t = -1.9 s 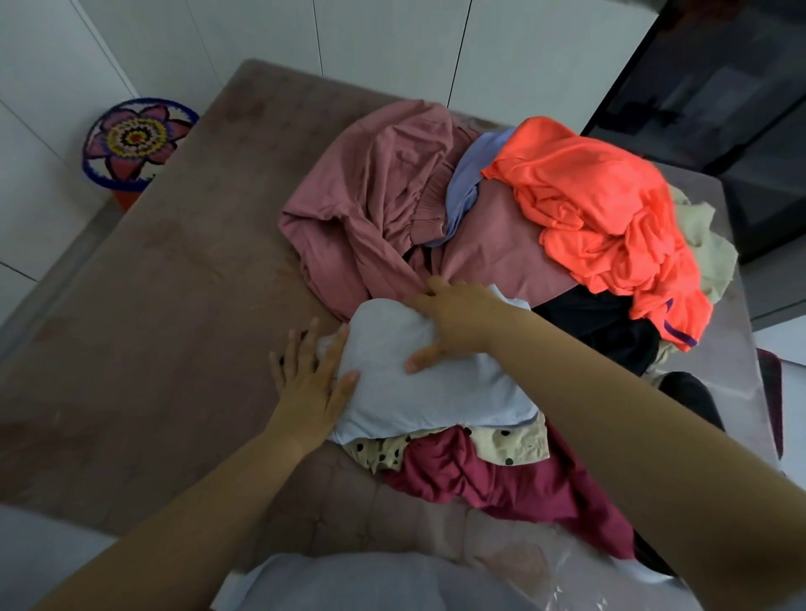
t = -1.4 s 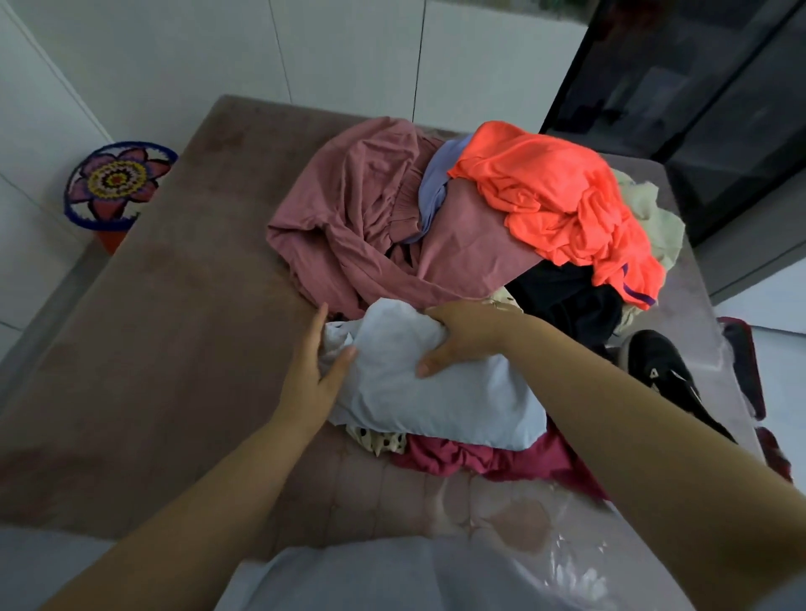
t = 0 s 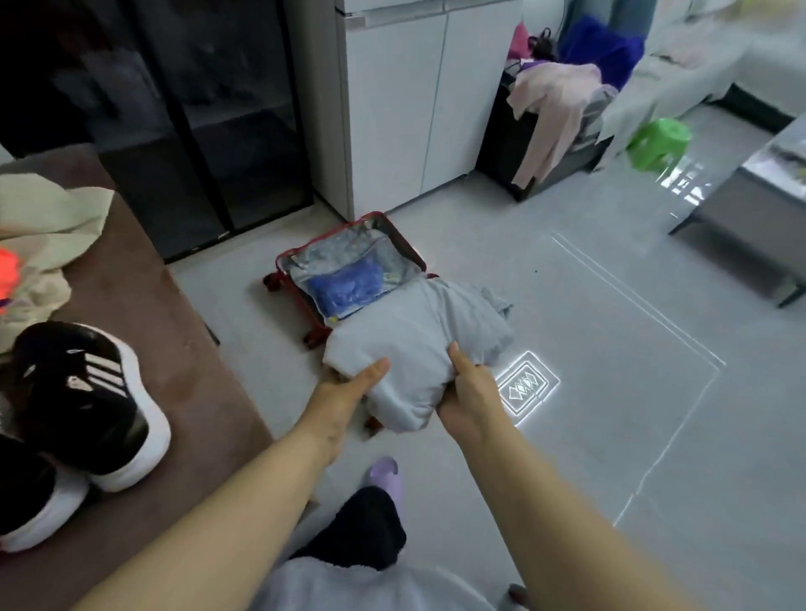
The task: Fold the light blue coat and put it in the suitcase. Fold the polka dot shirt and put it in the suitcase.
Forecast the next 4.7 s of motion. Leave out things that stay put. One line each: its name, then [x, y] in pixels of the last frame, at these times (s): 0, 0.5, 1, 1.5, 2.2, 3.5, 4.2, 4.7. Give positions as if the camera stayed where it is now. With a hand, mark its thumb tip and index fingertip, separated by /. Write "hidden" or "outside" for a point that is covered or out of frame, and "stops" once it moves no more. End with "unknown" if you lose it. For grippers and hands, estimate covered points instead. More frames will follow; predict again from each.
light blue coat: [416, 346] [454, 285] [451, 290] [437, 319] [436, 327] stops
left hand: [396, 367]/[372, 340] [449, 293]/[446, 303] [447, 289]/[442, 307] [415, 333]/[404, 320] [436, 343]/[426, 336] [341, 321]/[317, 323] outside outside
right hand: [441, 344]/[434, 343] [473, 288]/[457, 296] [465, 288]/[461, 296] [454, 316]/[457, 309] [448, 330]/[441, 311] [384, 319]/[367, 318] [72, 548]/[34, 522] outside

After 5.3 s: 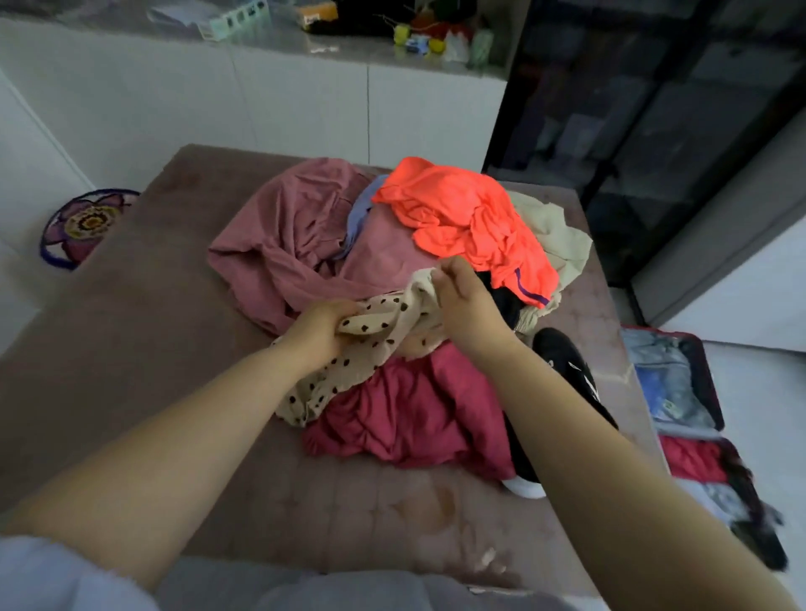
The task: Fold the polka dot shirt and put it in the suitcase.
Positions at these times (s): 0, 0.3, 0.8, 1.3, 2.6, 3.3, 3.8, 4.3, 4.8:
cream polka dot shirt: [371, 338] [395, 326] [448, 352] [498, 326] [495, 316] [481, 322] [491, 307] [494, 304] [509, 306]
left hand: [356, 335]/[369, 316] [358, 315]/[368, 306] [361, 440]/[411, 360] [403, 255]/[418, 251] [388, 192]/[400, 200] [406, 295]/[417, 291] [379, 247]/[391, 242] [425, 332]/[410, 292] [433, 284]/[426, 247]
right hand: [435, 270]/[432, 283] [527, 228]/[511, 238] [692, 278]/[712, 244] [659, 381]/[652, 373] [618, 256]/[615, 260] [474, 299]/[468, 231] [510, 218]/[534, 229] [529, 195]/[529, 146] [497, 223]/[488, 229]

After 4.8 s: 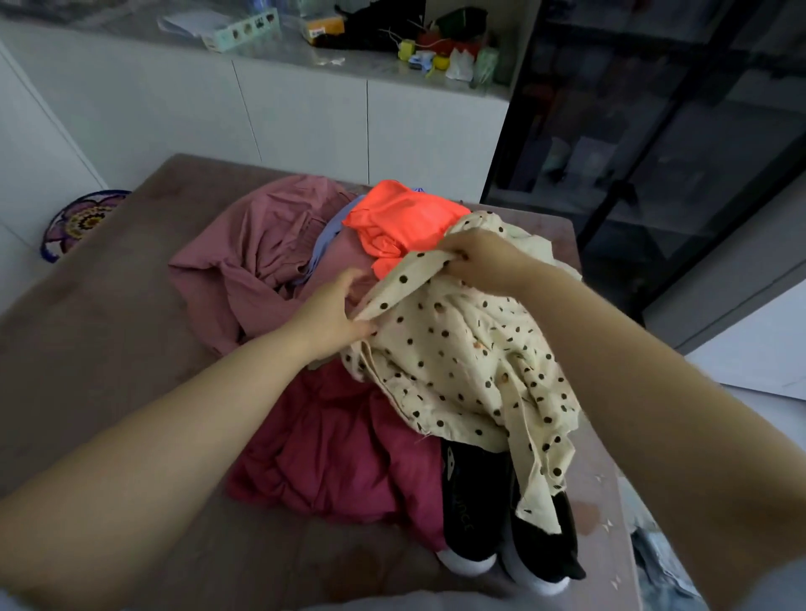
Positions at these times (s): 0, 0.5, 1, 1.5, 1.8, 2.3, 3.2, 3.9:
cream polka dot shirt: [463, 353] [471, 303] [423, 355] [414, 343] [417, 347] [427, 330] [432, 342] [433, 338]
left hand: [375, 325]/[373, 284] [318, 218]/[345, 197] [214, 243]/[298, 244] [294, 227]/[296, 211] [312, 235]/[321, 231] [356, 288]/[358, 245] [322, 385]/[331, 380] [353, 411]/[378, 401]
right hand: [449, 265]/[440, 269] [613, 200]/[590, 193] [623, 353]/[547, 316] [494, 306]/[498, 281] [514, 275]/[519, 283] [507, 303]/[497, 283] [505, 401]/[519, 427] [575, 438]/[569, 411]

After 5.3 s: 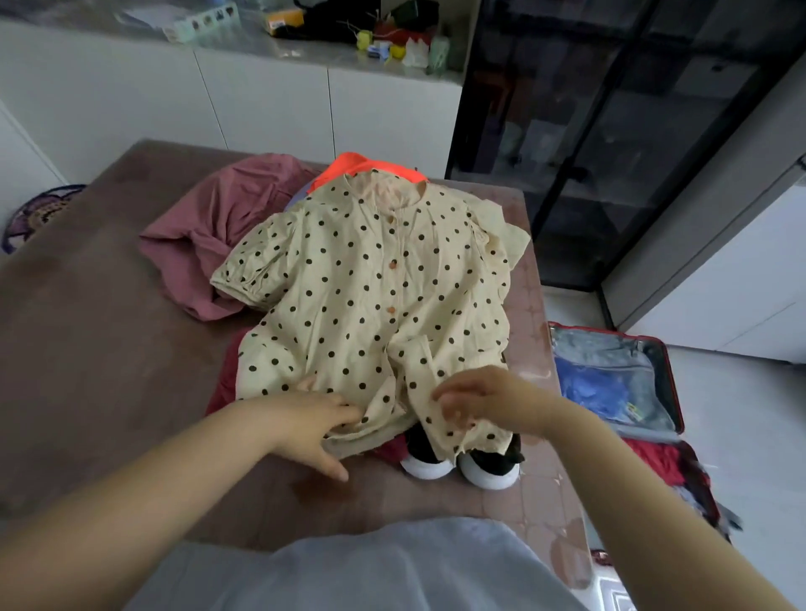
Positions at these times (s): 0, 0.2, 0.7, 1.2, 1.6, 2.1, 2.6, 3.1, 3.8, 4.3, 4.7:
cream polka dot shirt: [378, 309] [384, 314] [385, 313] [401, 328] [395, 328] [383, 328] [392, 332] [359, 310] [387, 324] [362, 324] [377, 329]
left hand: [354, 481]/[358, 426] [397, 451]/[402, 421] [398, 360]/[421, 359] [428, 372]/[441, 350] [423, 390]/[427, 340] [221, 292]/[204, 262] [245, 258]/[228, 255] [346, 212]/[353, 209] [326, 204]/[316, 213] [251, 175]/[245, 166] [368, 241]/[374, 206]
right hand: [442, 399]/[432, 401] [471, 426]/[450, 422] [488, 349]/[483, 357] [548, 411]/[543, 422] [447, 406]/[453, 364] [320, 338]/[322, 291] [307, 335]/[311, 295] [296, 246]/[353, 215] [334, 310]/[330, 280] [377, 283]/[375, 260] [492, 277]/[526, 269]

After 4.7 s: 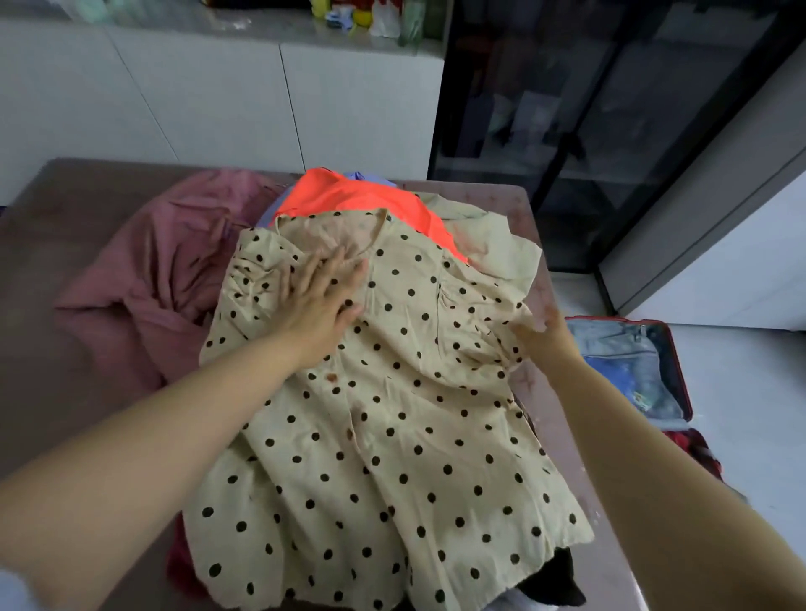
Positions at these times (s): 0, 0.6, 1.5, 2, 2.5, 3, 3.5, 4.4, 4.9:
cream polka dot shirt: [378, 409] [382, 412] [376, 408] [381, 407] [375, 429] [348, 434] [344, 432] [348, 392] [373, 390]
left hand: [355, 298]/[358, 251] [399, 292]/[405, 249] [359, 242]/[354, 242] [425, 330]/[443, 295] [394, 354]/[409, 306] outside/[222, 499] [198, 529]/[235, 514] [272, 504]/[283, 429] [218, 371]/[224, 382]
right hand: [510, 321]/[547, 303] [485, 260]/[483, 281] [459, 235]/[459, 257] [502, 422]/[505, 411] [568, 487]/[581, 468] [361, 599]/[356, 538] [379, 565]/[364, 544] [447, 525]/[442, 436] outside/[489, 504]

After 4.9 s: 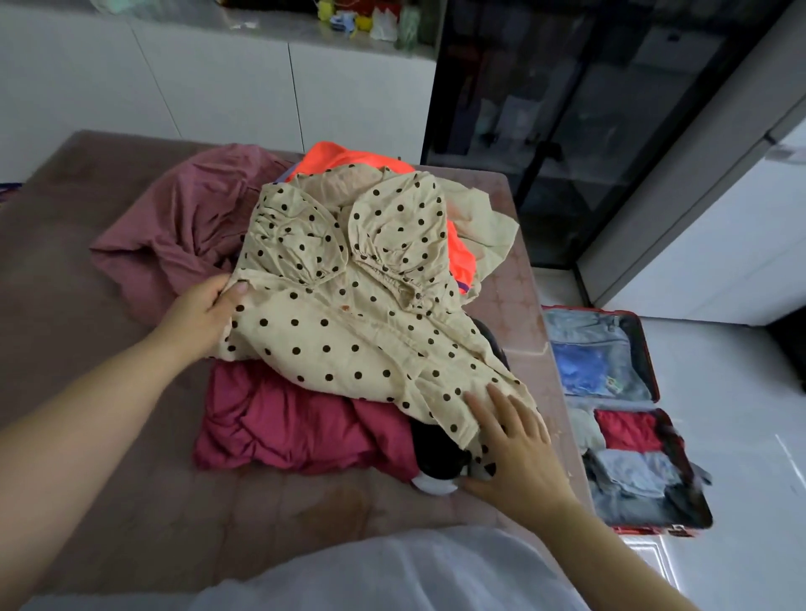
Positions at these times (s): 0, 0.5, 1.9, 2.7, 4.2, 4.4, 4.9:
cream polka dot shirt: [371, 309] [349, 299] [337, 250] [342, 259] [347, 250] stops
left hand: [244, 286]/[247, 299] [206, 255]/[226, 264] [222, 211]/[207, 181] [216, 192]/[214, 176] [327, 187]/[328, 173] [324, 200]/[332, 176] [317, 210]/[326, 192]
right hand: [456, 501]/[466, 405] [483, 397]/[464, 389] [421, 177]/[428, 136] [471, 188]/[469, 196] [386, 173]/[407, 148] [390, 179]/[395, 168] [391, 190]/[391, 176]

